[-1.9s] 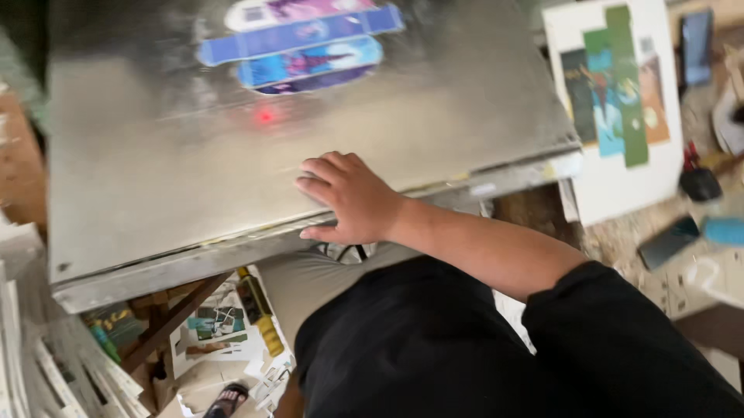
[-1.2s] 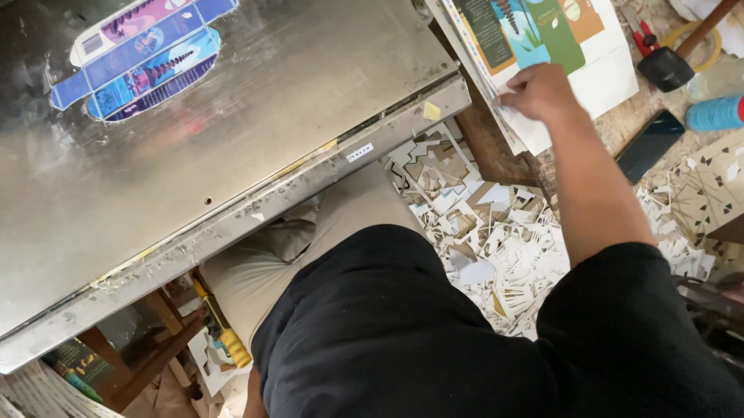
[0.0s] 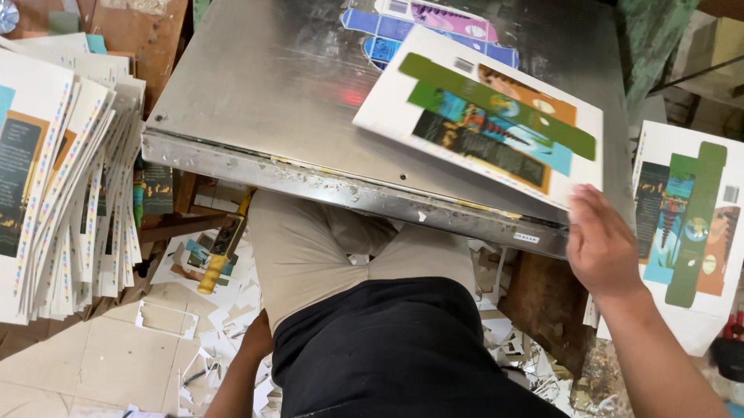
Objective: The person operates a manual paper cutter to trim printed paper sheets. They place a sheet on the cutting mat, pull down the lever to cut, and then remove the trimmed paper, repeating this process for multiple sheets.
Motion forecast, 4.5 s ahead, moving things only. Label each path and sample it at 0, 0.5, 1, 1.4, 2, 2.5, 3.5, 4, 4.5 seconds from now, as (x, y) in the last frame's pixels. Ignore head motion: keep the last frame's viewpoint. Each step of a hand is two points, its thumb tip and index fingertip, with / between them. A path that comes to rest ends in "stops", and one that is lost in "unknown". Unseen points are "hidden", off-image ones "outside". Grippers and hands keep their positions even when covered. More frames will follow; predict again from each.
yellow-handled lever: (217, 260) (217, 260) (223, 255) (233, 269) (226, 283) hidden hidden (207, 274) (207, 274)
printed paper sheet: (486, 118) (431, 58) (428, 60) (428, 60) (428, 60) (428, 60) (428, 60) (328, 202) outside
printed paper sheet: (684, 226) (684, 226) (684, 226) (684, 226) (684, 226) (685, 242) (736, 118) (422, 71) hidden
left hand: (278, 320)/(269, 307) (283, 330)/(273, 318) (230, 269)/(218, 265) (233, 251)/(237, 269) (257, 238)/(240, 232) (258, 251)/(251, 248) (416, 84)/(401, 48) (255, 286)/(280, 246) (29, 252)/outside
right hand: (584, 223)/(572, 204) (520, 137)/(517, 119) (485, 162)/(522, 103) (452, 227)/(475, 156) (502, 153)/(550, 109) (596, 268)/(625, 275) (733, 271)/outside (480, 155)/(481, 134) (616, 154)/(652, 128)

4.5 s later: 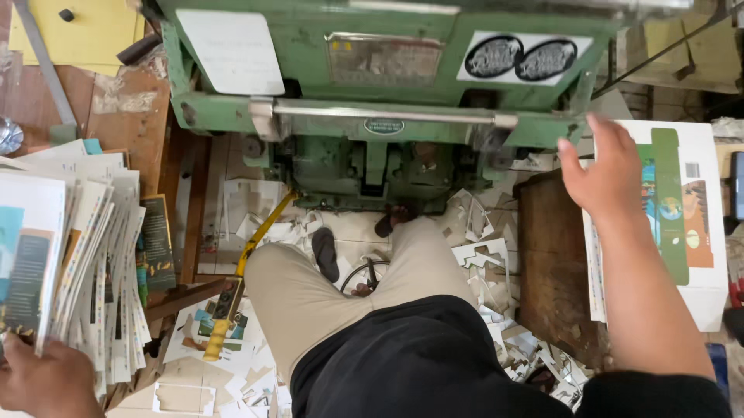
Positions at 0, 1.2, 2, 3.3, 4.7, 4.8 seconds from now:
printed paper sheet: (14, 261) (24, 288) hidden hidden hidden hidden
printed paper sheet: hidden (373, 80) (19, 223) outside stops
printed paper sheet: (668, 215) (591, 93) hidden (379, 71) hidden hidden
printed paper sheet: hidden (666, 233) (666, 233) (660, 104) hidden hidden
printed paper sheet: hidden hidden hidden (641, 237) (661, 215) (660, 215)
left hand: (47, 340)/(2, 342) (381, 143)/(360, 93) (15, 331)/outside (396, 135)/(377, 95) (246, 251)/(210, 228) (294, 242)/(266, 214)
right hand: (568, 150)/(593, 122) (650, 229)/(653, 200) (516, 113)/(536, 73) (699, 251)/(697, 225) (610, 273)/(631, 276) (620, 267)/(626, 276)

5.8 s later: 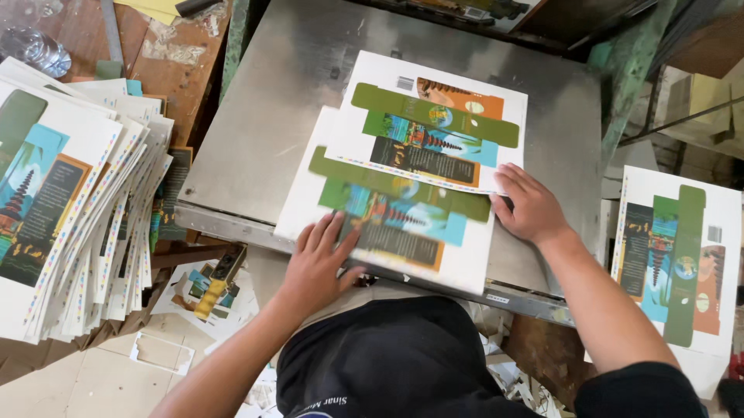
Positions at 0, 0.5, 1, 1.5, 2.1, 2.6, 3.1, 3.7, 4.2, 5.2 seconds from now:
printed paper sheet: (389, 215) (50, 138) (48, 192) (48, 192) (48, 192) hidden hidden hidden hidden hidden
printed paper sheet: (432, 123) hidden hidden hidden (397, 203) (70, 125) (51, 182) (51, 182) (51, 182) hidden
printed paper sheet: (677, 265) (677, 265) (673, 278) (714, 257) (435, 125) hidden hidden hidden (397, 197) (31, 201)
printed paper sheet: hidden hidden hidden (681, 268) (681, 268) (681, 268) (678, 276) outside (446, 132) hidden
left hand: (365, 275)/(361, 236) (16, 258)/outside (239, 225)/(214, 204) (415, 209)/(416, 179) (379, 275)/(370, 224) (14, 250)/(1, 222) (212, 222)/(161, 203) (430, 210)/(431, 175) (396, 252)/(385, 198) (216, 236)/(169, 213)
right hand: (495, 201)/(497, 183) (565, 150)/(592, 120) (602, 317)/(621, 323) (702, 338)/(696, 346) (493, 206)/(494, 191) (535, 146)/(557, 110) (602, 315)/(632, 322) (728, 343)/(707, 351) (513, 215)/(512, 193) (596, 313)/(625, 325)

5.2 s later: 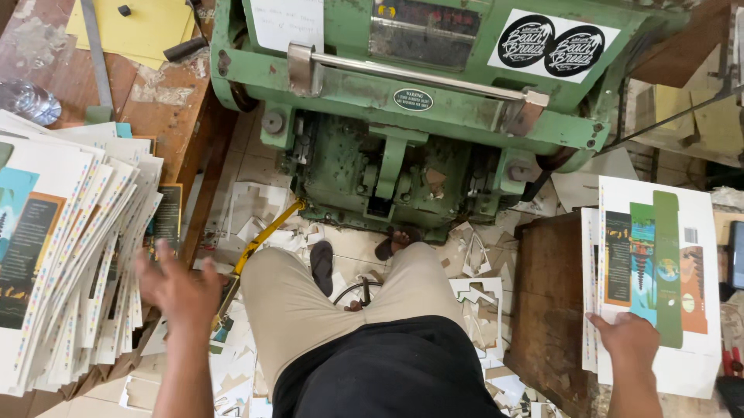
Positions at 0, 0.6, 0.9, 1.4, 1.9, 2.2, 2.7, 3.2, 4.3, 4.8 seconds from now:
printed paper sheet: hidden hidden (405, 110) (319, 242) (10, 244) (1, 251) (1, 251) (1, 251) hidden hidden
printed paper sheet: (658, 276) (706, 247) (598, 203) (405, 123) hidden hidden hidden (327, 135) (27, 243) (27, 243)
printed paper sheet: hidden (665, 285) (665, 285) (665, 285) (665, 285) (659, 283) (666, 252) (440, 155) hidden hidden
printed paper sheet: hidden hidden hidden hidden hidden hidden (640, 282) (640, 282) (658, 271) (658, 272)
left hand: (207, 266)/(159, 246) (406, 240)/(403, 204) (407, 167)/(393, 123) (256, 317)/(278, 283) (47, 293)/(0, 295) (216, 260)/(174, 240) (398, 255)/(396, 215) (397, 231)/(384, 187) (191, 258)/(155, 247) (380, 253)/(377, 222)
right hand: (587, 315)/(617, 326) (699, 332)/(681, 346) (651, 277)/(657, 252) (469, 186)/(465, 171) (573, 231)/(595, 219) (589, 319)/(620, 337) (671, 322)/(660, 340) (530, 236)/(529, 215) (591, 320)/(623, 332) (622, 323)/(622, 334)

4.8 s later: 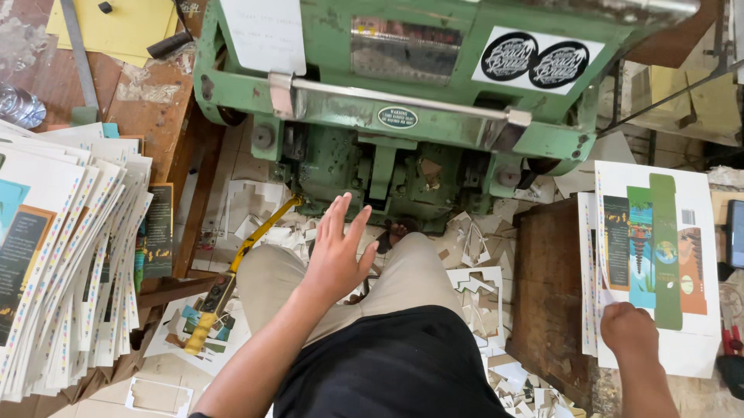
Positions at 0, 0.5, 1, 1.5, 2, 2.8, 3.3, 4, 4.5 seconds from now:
printed paper sheet: hidden (366, 125) (234, 214) (3, 249) (3, 249) (3, 249) hidden hidden hidden
printed paper sheet: (654, 258) (512, 134) (394, 97) hidden hidden (366, 219) (36, 192) outside outside
printed paper sheet: hidden (640, 251) (640, 251) (640, 251) (647, 268) (388, 143) hidden hidden hidden
printed paper sheet: hidden hidden hidden hidden hidden (648, 256) (648, 256) (651, 262) (710, 214)
left hand: (374, 248)/(369, 217) (396, 198)/(380, 157) (179, 306)/(198, 270) (84, 294)/(33, 296) (354, 252)/(348, 218) (380, 284)/(367, 232) (1, 287)/(5, 270) (287, 240)/(263, 211) (412, 190)/(407, 160)
right hand: (620, 309)/(620, 320) (585, 254)/(588, 227) (466, 147)/(475, 112) (606, 269)/(623, 293) (620, 308)/(622, 312) (474, 213)/(475, 200) (493, 136)/(506, 103) (604, 313)/(616, 322) (710, 317)/(713, 306)

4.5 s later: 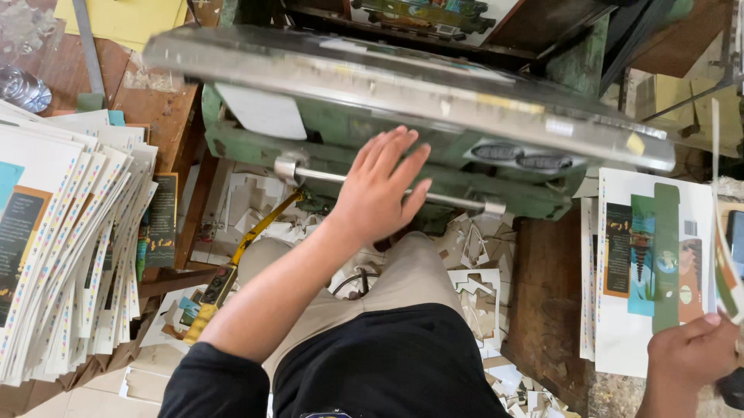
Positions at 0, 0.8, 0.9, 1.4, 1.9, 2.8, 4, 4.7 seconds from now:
printed paper sheet: hidden (209, 190) (81, 167) (30, 231) (30, 231) (30, 231) hidden hidden
printed paper sheet: (725, 221) (423, 77) (423, 77) hidden hidden (325, 235) (31, 233) (31, 233)
printed paper sheet: (653, 265) (653, 265) (653, 265) (660, 270) (639, 242) (411, 116) hidden (401, 138)
printed paper sheet: hidden hidden hidden hidden (672, 260) (672, 260) (659, 269) (654, 268)
left hand: (430, 186)/(427, 156) (161, 273)/(172, 243) (46, 260)/(57, 242) (184, 244)/(144, 232) (389, 238)/(389, 207) (267, 302)/(294, 269) (364, 236)/(358, 202) (343, 326)/(335, 286)
right hand: (717, 323)/(719, 313) (482, 152)/(492, 125) (500, 155)/(510, 121) (587, 307)/(614, 335) (651, 310)/(645, 328) (472, 179)/(468, 159) (602, 314)/(615, 334) (601, 320)/(618, 321)

